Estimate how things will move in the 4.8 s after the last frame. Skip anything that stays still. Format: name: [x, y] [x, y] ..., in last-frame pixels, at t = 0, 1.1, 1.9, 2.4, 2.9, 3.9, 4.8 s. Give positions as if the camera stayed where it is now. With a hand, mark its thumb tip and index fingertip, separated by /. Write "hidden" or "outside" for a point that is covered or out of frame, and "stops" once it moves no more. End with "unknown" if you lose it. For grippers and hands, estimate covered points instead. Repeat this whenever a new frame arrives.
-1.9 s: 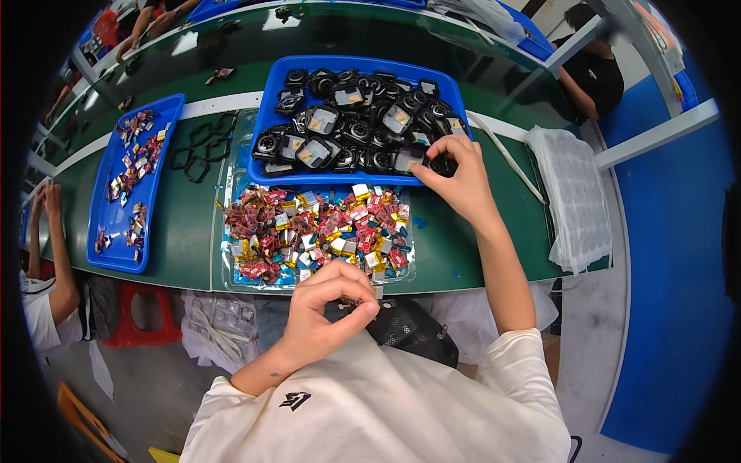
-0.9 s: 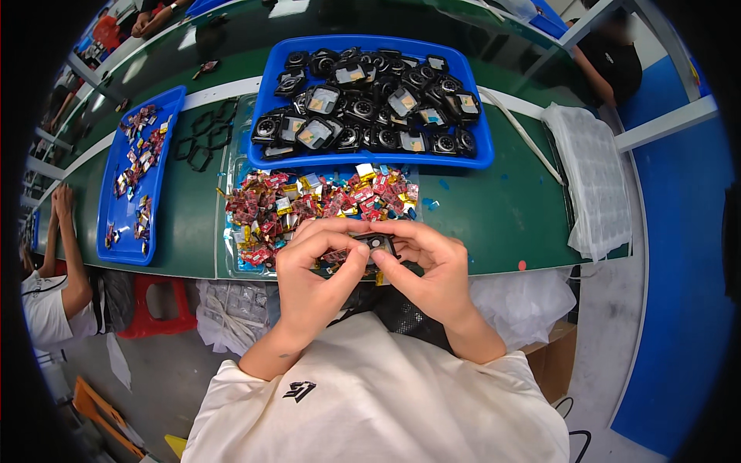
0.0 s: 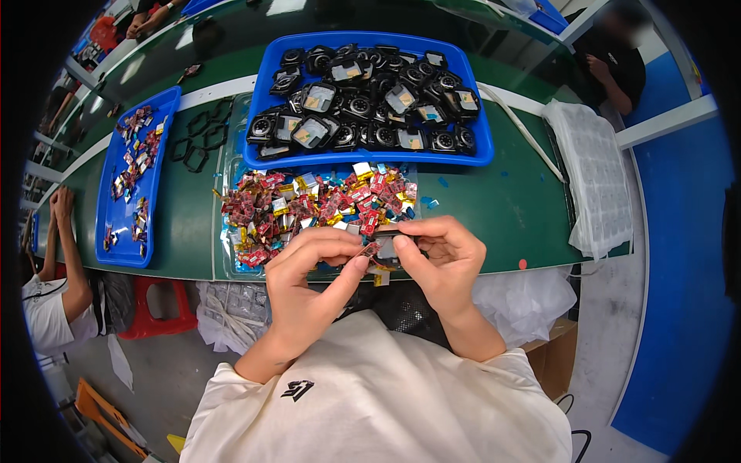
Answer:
black watch case: [388, 248] [389, 250] [373, 256] [372, 255] [492, 56] [466, 52] hidden
red circuit board with battery: [369, 251] [375, 254] [371, 259] [373, 257] [491, 59] [466, 52] hidden
left hand: [360, 260]/[358, 249] [365, 267]/[365, 265] [367, 265]/[360, 256] [370, 263]/[363, 254] [347, 266]/[346, 245] [335, 253]/[342, 247] [345, 260]/[345, 255]
right hand: [395, 240]/[398, 225] [390, 252]/[399, 242] [386, 256]/[395, 246] [404, 267]/[384, 257] [506, 56]/[497, 47] [411, 214]/[414, 200] [379, 258]/[376, 247]

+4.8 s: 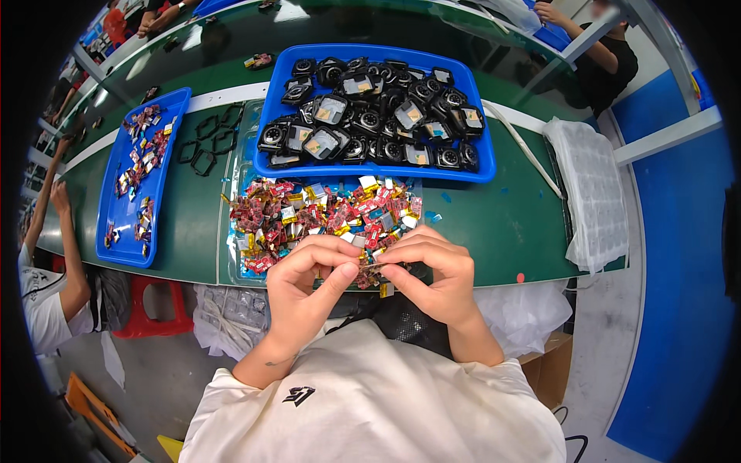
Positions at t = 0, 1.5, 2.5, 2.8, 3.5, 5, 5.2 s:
black watch case: [469, 154] [469, 154] [469, 154] [469, 154] [427, 208] [407, 258] [410, 263]
red circuit board with battery: [368, 270] [361, 287] [352, 288] [336, 291] [343, 285] [387, 264] [389, 270]
left hand: [351, 270]/[352, 265] [374, 297]/[372, 291] [366, 285]/[367, 283] [362, 289]/[362, 284] [378, 284]/[375, 277] [379, 276]/[380, 266] [379, 278]/[381, 268]
right hand: [384, 269]/[382, 258] [397, 283]/[397, 269] [420, 227]/[428, 218] [455, 176]/[456, 150] [434, 203]/[436, 172] [406, 256]/[414, 239] [405, 260]/[416, 246]

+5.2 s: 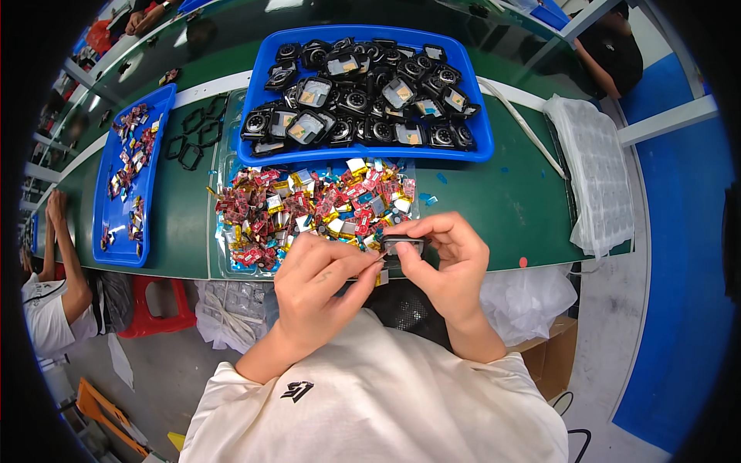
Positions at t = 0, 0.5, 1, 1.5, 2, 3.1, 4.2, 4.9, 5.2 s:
black watch case: [401, 250] [398, 256] [383, 253] [378, 258] [414, 224] [477, 48] stops
red circuit board with battery: [376, 259] [381, 258] [374, 255] [374, 260] [409, 226] [477, 48] stops
left hand: [370, 266]/[371, 255] [376, 265]/[371, 260] [380, 271]/[361, 252] [373, 273]/[366, 257] [369, 269]/[364, 232] [350, 266]/[348, 250] [344, 257]/[340, 236] [347, 266]/[345, 251] [356, 275]/[347, 268]
right hand: [397, 246]/[409, 232] [389, 260]/[404, 249] [389, 256]/[404, 242] [393, 270]/[392, 255] [443, 226]/[437, 219] [420, 245]/[423, 221] [396, 214]/[402, 186] [374, 255]/[382, 247] [382, 266]/[378, 252]

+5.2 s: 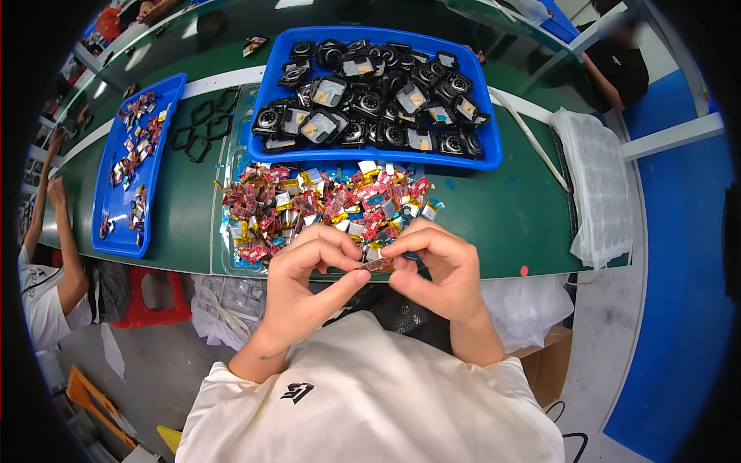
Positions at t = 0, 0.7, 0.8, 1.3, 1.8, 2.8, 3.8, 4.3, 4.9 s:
black watch case: [472, 144] [472, 144] [472, 144] [472, 144] [482, 143] [382, 241] [385, 239] [403, 243] [405, 242]
red circuit board with battery: [375, 265] [363, 280] [361, 282] [361, 288] [340, 298] [344, 255] [364, 246] [384, 252] [387, 251]
left hand: [365, 276]/[356, 269] [375, 284]/[372, 277] [377, 289]/[374, 282] [378, 299]/[371, 294] [373, 295]/[371, 293] [373, 248]/[373, 240] [366, 256]/[358, 246] [374, 266]/[368, 264] [375, 265]/[374, 264]
right hand: [391, 268]/[389, 255] [394, 290]/[403, 283] [396, 291]/[404, 286] [401, 261]/[401, 266] [487, 138]/[487, 122] [388, 254]/[386, 224] [397, 240]/[398, 223] [397, 240]/[398, 224] [400, 244]/[406, 226]

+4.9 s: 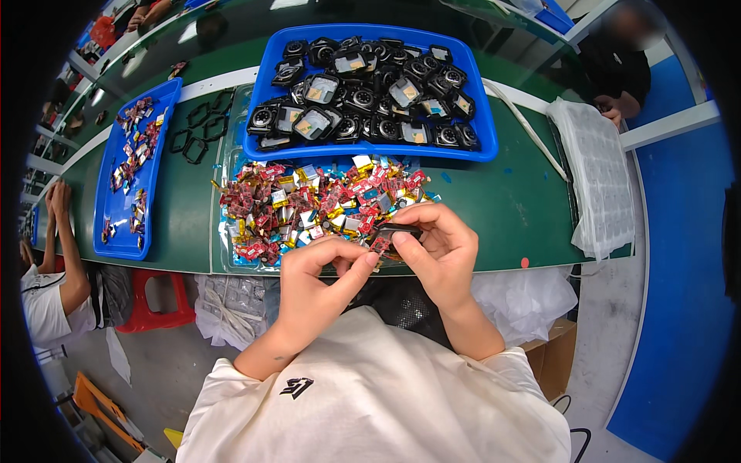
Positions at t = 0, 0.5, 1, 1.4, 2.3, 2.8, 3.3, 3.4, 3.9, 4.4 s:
black watch case: [399, 235] [408, 246] [390, 246] [393, 266] [482, 46] [482, 46] [482, 46] [482, 46] hidden hidden
red circuit board with battery: [380, 244] [381, 249] [379, 251] [388, 268] [482, 46] [482, 46] [482, 46] [482, 46] hidden hidden
red circuit board with battery: hidden hidden hidden hidden hidden hidden [419, 226] [406, 233] [388, 234] [396, 245]
left hand: [372, 260]/[370, 259] [373, 262]/[373, 259] [371, 251]/[363, 242] [364, 277]/[357, 227] [348, 257]/[346, 225] [354, 259]/[358, 241] [369, 261]/[370, 238] [368, 257]/[366, 233] [375, 253]/[379, 230] [379, 266]/[381, 253]
right hand: [396, 237]/[401, 219] [395, 241]/[400, 229] [387, 250]/[389, 235] [416, 262]/[405, 256] [497, 83]/[500, 74] [410, 227]/[420, 216] [427, 210]/[415, 199] [417, 220]/[401, 212] [404, 236]/[388, 207] [402, 246]/[399, 212]

